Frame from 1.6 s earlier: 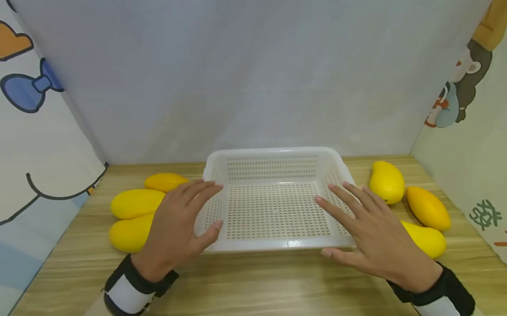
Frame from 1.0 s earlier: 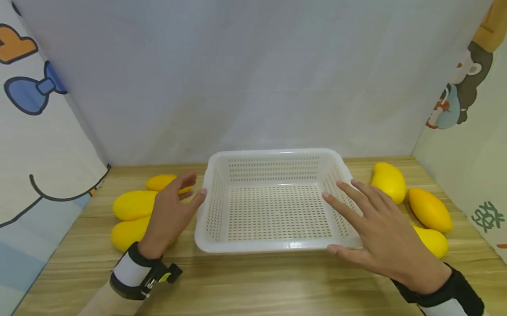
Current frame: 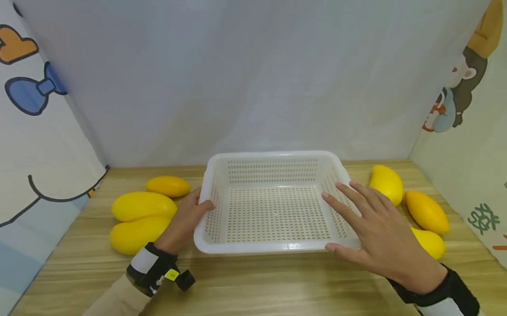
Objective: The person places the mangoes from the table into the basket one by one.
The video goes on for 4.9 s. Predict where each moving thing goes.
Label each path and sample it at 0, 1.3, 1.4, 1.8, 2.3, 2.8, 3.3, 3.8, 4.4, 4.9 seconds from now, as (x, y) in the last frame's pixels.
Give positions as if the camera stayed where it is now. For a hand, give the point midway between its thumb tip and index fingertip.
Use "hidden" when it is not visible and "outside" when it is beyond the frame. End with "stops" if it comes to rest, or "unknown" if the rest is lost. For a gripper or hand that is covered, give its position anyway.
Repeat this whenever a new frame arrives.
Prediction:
large yellow mango: (425, 243) (425, 243) (425, 243) (425, 243) (425, 243) (425, 243) (425, 243) (400, 240) (400, 240) (403, 237)
right hand: (321, 218) (367, 197) (371, 197) (376, 212) (368, 227) (362, 232) (359, 234) (363, 236) (365, 235) (370, 231)

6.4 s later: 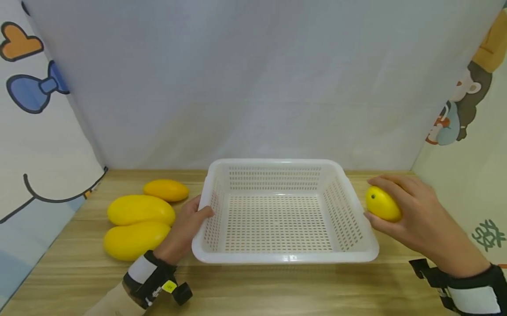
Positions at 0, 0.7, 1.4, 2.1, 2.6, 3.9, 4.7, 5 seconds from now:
large yellow mango: (390, 205) (375, 197) (359, 191) (346, 189) (330, 179) (268, 169) (254, 175) (250, 178)
right hand: (359, 198) (345, 191) (331, 186) (320, 185) (305, 177) (250, 171) (239, 176) (236, 178)

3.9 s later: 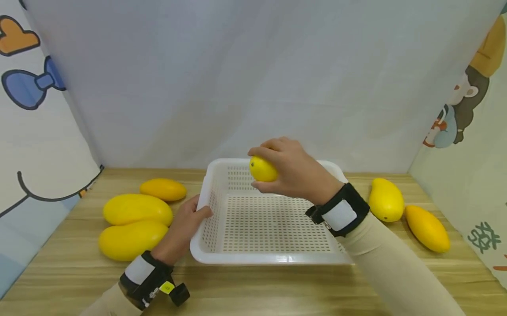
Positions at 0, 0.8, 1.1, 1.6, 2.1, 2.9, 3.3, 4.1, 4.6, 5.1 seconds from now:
large yellow mango: (268, 169) (253, 175) (249, 178) (241, 183) (238, 186) (239, 194) (237, 196) stops
right hand: (249, 171) (238, 176) (235, 179) (228, 184) (228, 186) (225, 193) (222, 197) stops

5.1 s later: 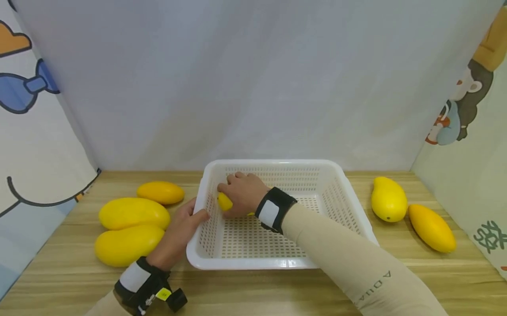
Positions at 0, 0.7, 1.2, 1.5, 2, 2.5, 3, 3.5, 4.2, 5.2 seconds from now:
right hand: (221, 200) (218, 190) (222, 179) (227, 174) (238, 179) (254, 186) (266, 188) (269, 185) (298, 171) (371, 161)

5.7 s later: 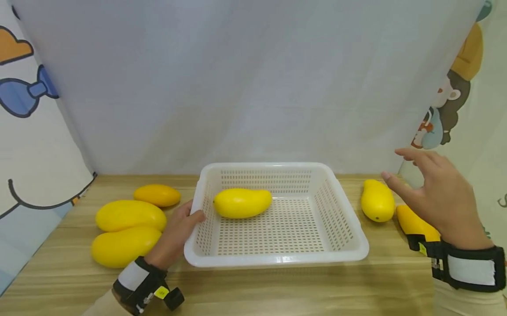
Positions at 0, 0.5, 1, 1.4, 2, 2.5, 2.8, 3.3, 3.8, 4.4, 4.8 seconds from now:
small orange-yellow mango: (417, 226) (417, 226) (417, 226) (417, 226) (414, 226) (412, 224) (411, 224) (412, 222) (414, 220) (418, 196) (411, 191)
right hand: (381, 164) (391, 173) (396, 184) (395, 196) (393, 208) (390, 211) (388, 212) unknown

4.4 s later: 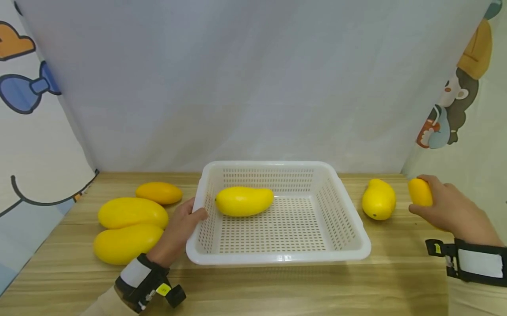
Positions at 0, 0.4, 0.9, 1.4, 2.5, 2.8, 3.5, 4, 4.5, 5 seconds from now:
small orange-yellow mango: (424, 196) (417, 191) (412, 188) (399, 187) (352, 196) (348, 197) (339, 196) (324, 191) (310, 184) (298, 184)
right hand: (403, 191) (394, 185) (388, 182) (376, 182) (336, 189) (332, 191) (322, 190) (310, 187) (297, 182) (285, 183)

